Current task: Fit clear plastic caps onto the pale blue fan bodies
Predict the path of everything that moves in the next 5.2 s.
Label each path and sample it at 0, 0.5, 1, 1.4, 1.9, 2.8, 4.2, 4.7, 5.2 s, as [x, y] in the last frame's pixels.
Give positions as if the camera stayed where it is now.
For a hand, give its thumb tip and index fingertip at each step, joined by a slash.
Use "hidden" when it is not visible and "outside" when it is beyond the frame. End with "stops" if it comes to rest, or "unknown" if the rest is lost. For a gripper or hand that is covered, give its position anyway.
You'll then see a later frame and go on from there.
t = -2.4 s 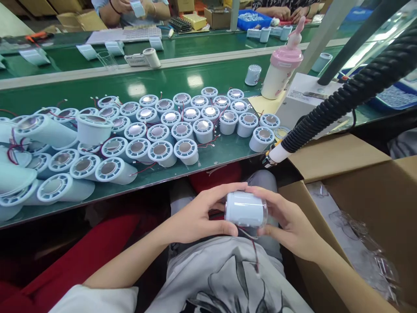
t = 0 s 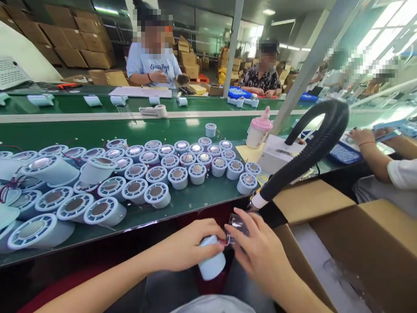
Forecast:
pale blue fan body: [211, 258] [226, 249] [226, 250] [227, 255] [226, 257] [227, 258] hidden [197, 138] [197, 138]
pale blue fan body: hidden hidden hidden hidden [184, 192] [184, 192] [184, 192] [184, 192] [196, 210]
clear plastic cap: [237, 230] [236, 250] [233, 251] [234, 256] [233, 257] [233, 259] hidden [197, 139] [197, 139]
left hand: [227, 247]/[226, 249] [233, 282]/[238, 236] [231, 276]/[232, 228] [230, 291]/[236, 232] [226, 299]/[237, 237] [228, 285]/[236, 239] unknown
right hand: [241, 241]/[225, 230] [245, 235]/[248, 254] [244, 273]/[241, 245] [246, 268]/[240, 241] [247, 248]/[241, 245] [247, 231]/[232, 275] unknown

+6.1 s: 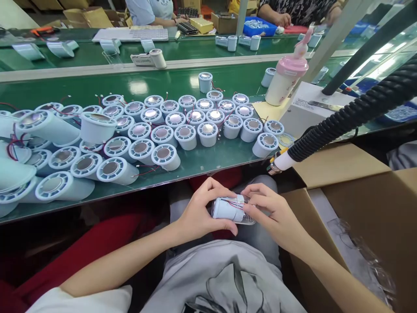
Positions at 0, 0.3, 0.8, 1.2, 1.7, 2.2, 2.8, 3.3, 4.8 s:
pale blue fan body: [229, 210] [237, 210] [238, 216] [240, 221] [242, 220] [243, 221] [240, 218] [243, 219] [195, 73]
pale blue fan body: hidden hidden hidden hidden hidden [197, 153] [197, 153] [197, 153] [203, 175]
clear plastic cap: [242, 212] [243, 212] [245, 218] [248, 222] [249, 221] [250, 222] [245, 219] [246, 220] [196, 76]
left hand: [240, 238]/[239, 197] [240, 236]/[245, 195] [238, 242]/[244, 192] [235, 252]/[249, 200] [236, 247]/[252, 199] [235, 250]/[254, 202] [240, 238]/[246, 196] [236, 242]/[246, 197] [210, 156]/[213, 166]
right hand: [245, 205]/[247, 219] [250, 203]/[255, 217] [249, 237]/[249, 208] [256, 234]/[251, 207] [257, 210]/[251, 210] [253, 194]/[249, 236] [251, 239]/[251, 210] [247, 235]/[241, 205] unknown

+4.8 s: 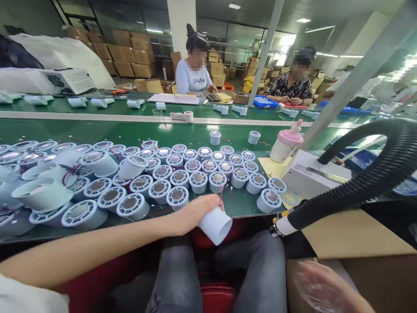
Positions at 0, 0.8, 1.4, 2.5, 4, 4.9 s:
pale blue fan body: [215, 224] [244, 267] [245, 273] [249, 278] hidden [211, 142]
clear plastic cap: hidden [253, 273] [254, 277] [257, 282] hidden [211, 144]
left hand: [223, 206]/[225, 215] [244, 301]/[254, 250] [243, 312]/[255, 248] outside/[260, 259] unknown

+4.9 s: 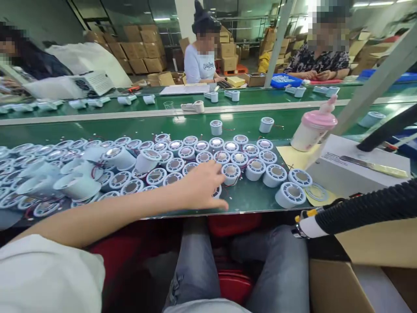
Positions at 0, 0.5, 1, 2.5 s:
pale blue fan body: [214, 191] [234, 252] [249, 256] [265, 277]
clear plastic cap: hidden hidden [268, 269] [274, 282]
left hand: [226, 198]/[219, 181] [248, 242]/[244, 236] [261, 281]/[262, 248] [254, 312]/[277, 254]

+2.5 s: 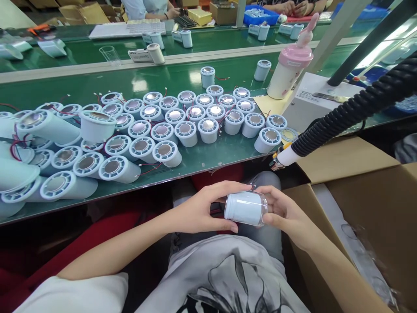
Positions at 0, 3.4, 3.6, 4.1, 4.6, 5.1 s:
pale blue fan body: [244, 208] [198, 71] stops
pale blue fan body: [167, 153] [184, 168] [199, 172] [220, 214] [232, 203] [234, 203]
clear plastic cap: [251, 209] [199, 74] stops
clear plastic cap: hidden [278, 213] [248, 208] [244, 194] [242, 206] [243, 204]
left hand: [237, 236]/[253, 189] [197, 176]/[176, 164] [204, 182]/[197, 167] [236, 205]/[233, 208] [233, 227]/[241, 191] [236, 222]/[240, 184]
right hand: [259, 215]/[253, 195] [296, 222]/[272, 202] [249, 222]/[236, 195] [245, 204]/[240, 204] [248, 200]/[254, 211] [248, 220]/[245, 202]

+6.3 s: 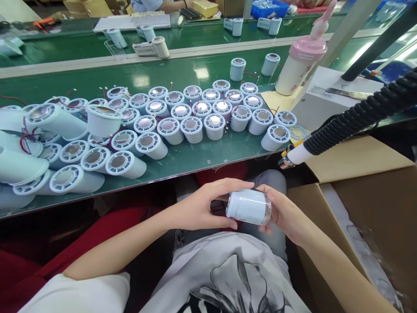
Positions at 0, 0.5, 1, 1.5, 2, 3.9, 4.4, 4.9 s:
left hand: [241, 232]/[255, 186] [240, 233]/[258, 192] [247, 233]/[254, 183] [240, 236]/[256, 184] [241, 243]/[260, 190] unknown
right hand: [264, 189]/[253, 200] [257, 186]/[251, 223] [259, 227]/[258, 197] [254, 226]/[254, 199] [256, 240]/[267, 198] unknown

